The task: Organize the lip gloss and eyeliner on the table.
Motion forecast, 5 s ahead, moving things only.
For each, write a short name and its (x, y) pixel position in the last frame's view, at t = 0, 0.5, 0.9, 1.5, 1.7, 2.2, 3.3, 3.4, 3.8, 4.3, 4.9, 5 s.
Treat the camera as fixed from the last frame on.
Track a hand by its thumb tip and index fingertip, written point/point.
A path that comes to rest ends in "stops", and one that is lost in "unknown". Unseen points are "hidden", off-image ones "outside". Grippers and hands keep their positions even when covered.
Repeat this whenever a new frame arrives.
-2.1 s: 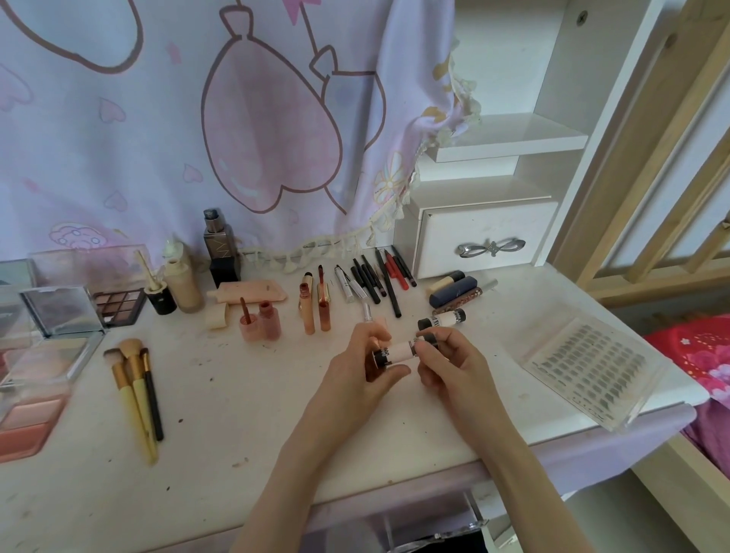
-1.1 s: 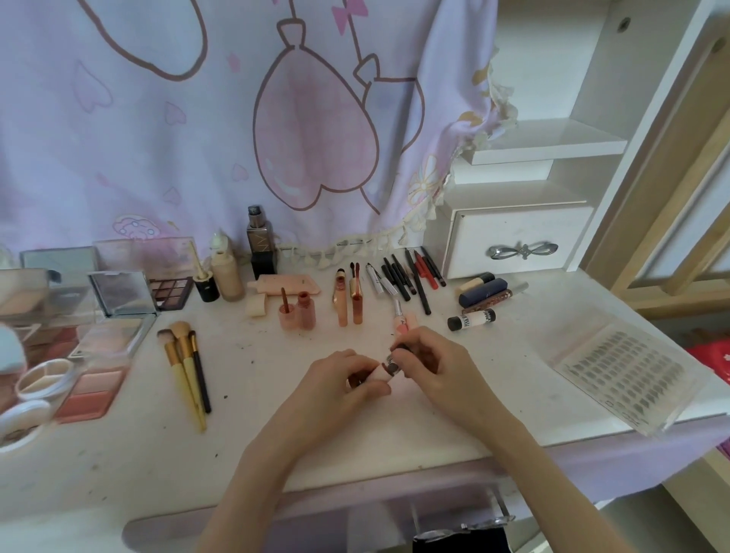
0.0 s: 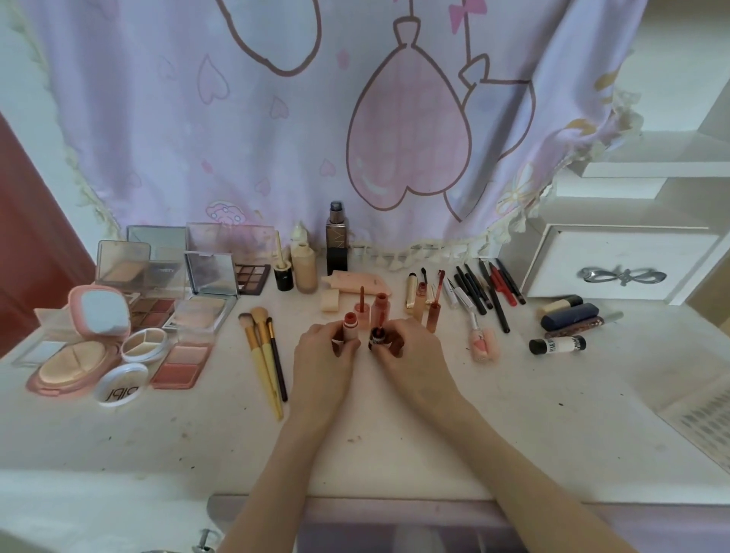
short pale pink lip tint tube: (565, 343) (565, 343) (565, 343) (552, 347) (550, 347) (495, 410) (419, 391) (422, 390) (424, 391) (467, 368) (437, 358) (422, 352)
black lip tint applicator cap: (540, 347) (540, 347) (540, 347) (538, 347) (537, 348) (455, 408) (401, 395) (395, 394) (390, 397) (385, 383) (396, 367) (392, 367)
left hand: (350, 335)/(352, 330) (350, 335)/(353, 325) (345, 351)/(334, 320) (461, 390)/(458, 351) (461, 391)/(458, 351) (475, 418)/(476, 389) (403, 390)/(394, 402) (397, 384)/(394, 400) (406, 404)/(398, 394) (393, 391)/(396, 376) (404, 375)/(406, 366) (398, 375)/(402, 366)
right hand: (375, 340)/(375, 331) (374, 336)/(371, 322) (387, 350)/(384, 336) (560, 347)/(548, 322) (556, 342)/(543, 324) (473, 399)/(468, 392) (420, 371)/(419, 387) (424, 372)/(420, 379) (428, 373)/(422, 381) (472, 375)/(460, 360) (427, 360)/(428, 353) (413, 354)/(411, 348)

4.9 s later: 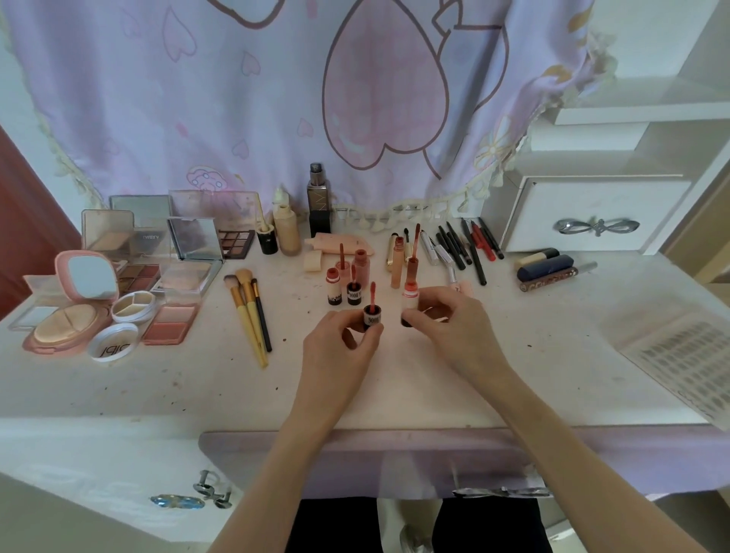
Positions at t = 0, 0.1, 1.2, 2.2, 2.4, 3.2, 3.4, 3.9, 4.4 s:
short pale pink lip tint tube: (409, 304) (398, 301) (387, 291) stops
black lip tint applicator cap: (372, 315) (368, 315) (413, 300) (406, 299) stops
slim brownish lip gloss tube: (549, 279) (549, 279) (549, 279) (535, 285) (535, 288) (535, 251) (500, 280) (448, 333) (431, 326)
lip gloss wand with silver cap: (586, 268) (586, 268) (586, 268) (590, 266) (590, 267) (494, 305) (463, 317) (425, 324) (385, 332)
left hand: (380, 323)/(381, 313) (375, 323)/(377, 313) (381, 316)/(385, 292) (389, 337)/(391, 306) (389, 338)/(390, 308) (389, 332)/(402, 315) (465, 322)/(452, 275) (437, 343)/(439, 332) (386, 320)/(383, 344)
right hand: (402, 309)/(403, 301) (391, 305)/(388, 300) (407, 302)/(409, 298) (535, 286)/(532, 272) (536, 289)/(531, 275) (534, 255)/(531, 252) (538, 234)/(541, 240) (469, 295)/(456, 322) (469, 313)/(451, 319)

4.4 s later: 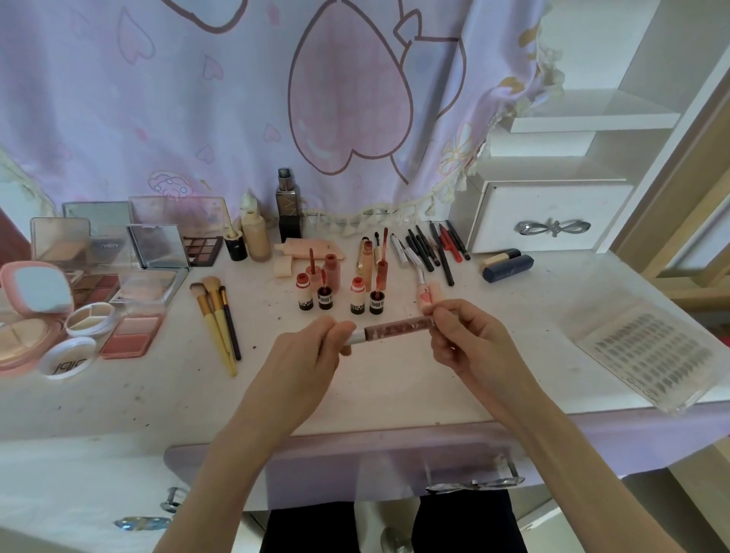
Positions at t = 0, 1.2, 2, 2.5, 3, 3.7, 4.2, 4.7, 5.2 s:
slim brownish lip gloss tube: (398, 327) (394, 336) (420, 320) (363, 327) (347, 326) stops
lip gloss wand with silver cap: (355, 335) (330, 337) (285, 327) (276, 334) (283, 335) (327, 337) (328, 340) (326, 335) (319, 337)
left hand: (354, 323)/(352, 346) (335, 334)/(329, 333) (266, 316)/(268, 308) (244, 323)/(257, 316) (253, 323)/(265, 316) (299, 323)/(307, 316) (302, 326)/(307, 317) (301, 324)/(301, 319) (298, 325)/(295, 305)
right hand: (435, 313)/(418, 319) (406, 341)/(402, 334) (432, 324)/(424, 313) (380, 323)/(370, 311) (387, 320)/(376, 313) (392, 315)/(383, 310) (389, 313)/(381, 310) (390, 308)/(382, 306) (421, 300)/(410, 300)

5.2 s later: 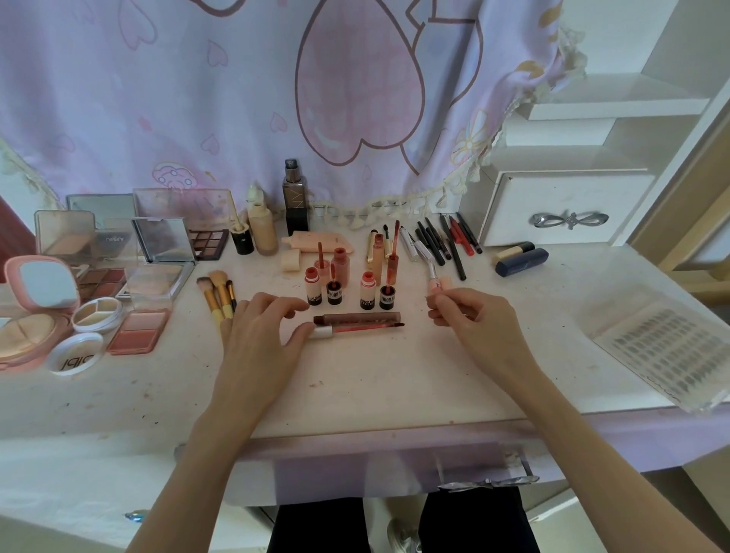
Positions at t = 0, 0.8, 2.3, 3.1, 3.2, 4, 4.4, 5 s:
navy cosmetic stick with white tip: (524, 262) (515, 268) (481, 329) (516, 290) (512, 289) (502, 292) (500, 286) (500, 286)
navy cosmetic cap: hidden hidden (363, 349) (474, 311) (476, 302) (485, 289) stops
left hand: (308, 321)/(305, 300) (483, 374)/(500, 340) (375, 336)/(375, 350) (474, 318)/(464, 305) (478, 305)/(465, 297) (479, 300)/(480, 291) (478, 303)/(481, 290) (472, 292)/(476, 270)
right hand: (434, 295)/(422, 295) (531, 267)/(525, 254) (479, 308)/(475, 330) (513, 277)/(514, 301) (508, 275)/(509, 302) (509, 285)/(501, 290) (525, 264)/(510, 264) (529, 259)/(517, 247)

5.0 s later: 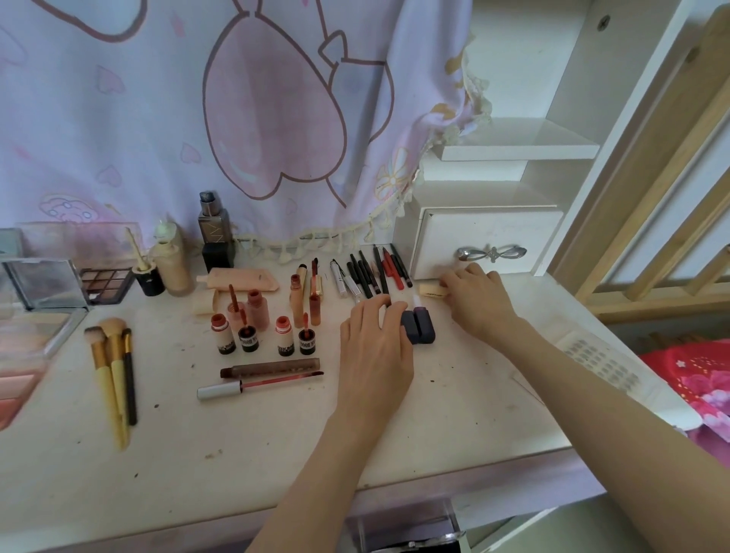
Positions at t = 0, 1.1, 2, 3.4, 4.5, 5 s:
beige concealer tube: (432, 290) (330, 356) (268, 390) (222, 401) (237, 405) (237, 405)
black concealer applicator cap: hidden (358, 345) (302, 370) (319, 388) (270, 405) (270, 405)
clear false eyelash case: (599, 363) hidden hidden hidden hidden (559, 392)
left hand: (395, 333)/(399, 309) (344, 364)/(335, 360) (289, 402)/(263, 389) (220, 408)/(225, 381) (229, 416)/(210, 395) (502, 436)/(499, 372)
right hand: (456, 292)/(446, 280) (362, 324)/(348, 354) (297, 360)/(291, 364) (307, 393)/(298, 386) (309, 400)/(308, 379) (570, 377)/(566, 352)

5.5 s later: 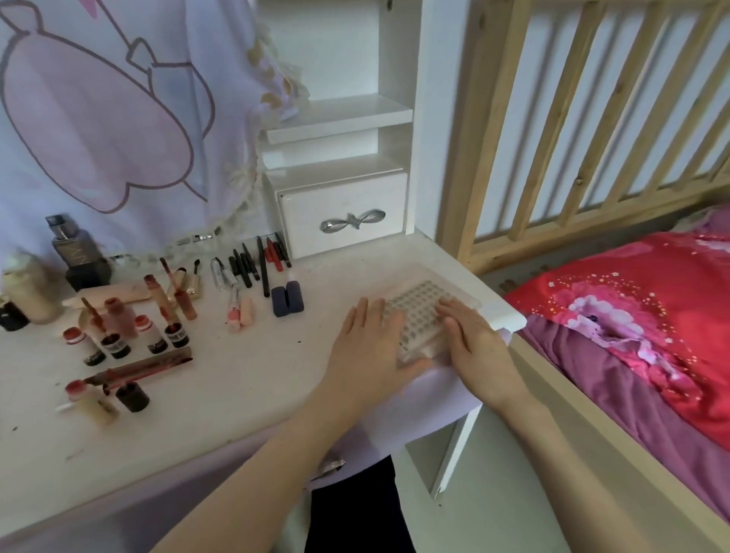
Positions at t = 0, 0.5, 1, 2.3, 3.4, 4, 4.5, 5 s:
clear false eyelash case: (420, 316) (398, 288) (394, 269) (393, 261) (399, 256) (401, 266) (373, 267) (379, 279)
left hand: (430, 358)/(399, 310) (357, 297)/(360, 283) (347, 278)/(364, 263) (371, 292)/(392, 262) (358, 285)/(349, 274) (378, 283)/(397, 248) (348, 209)/(365, 207) (356, 186)/(362, 192)
right hand: (447, 320)/(436, 305) (445, 270)/(425, 289) (420, 269)/(414, 256) (383, 268)/(423, 228) (428, 245)/(405, 242) (386, 271)/(420, 234) (398, 252)/(393, 233) (397, 286)/(428, 256)

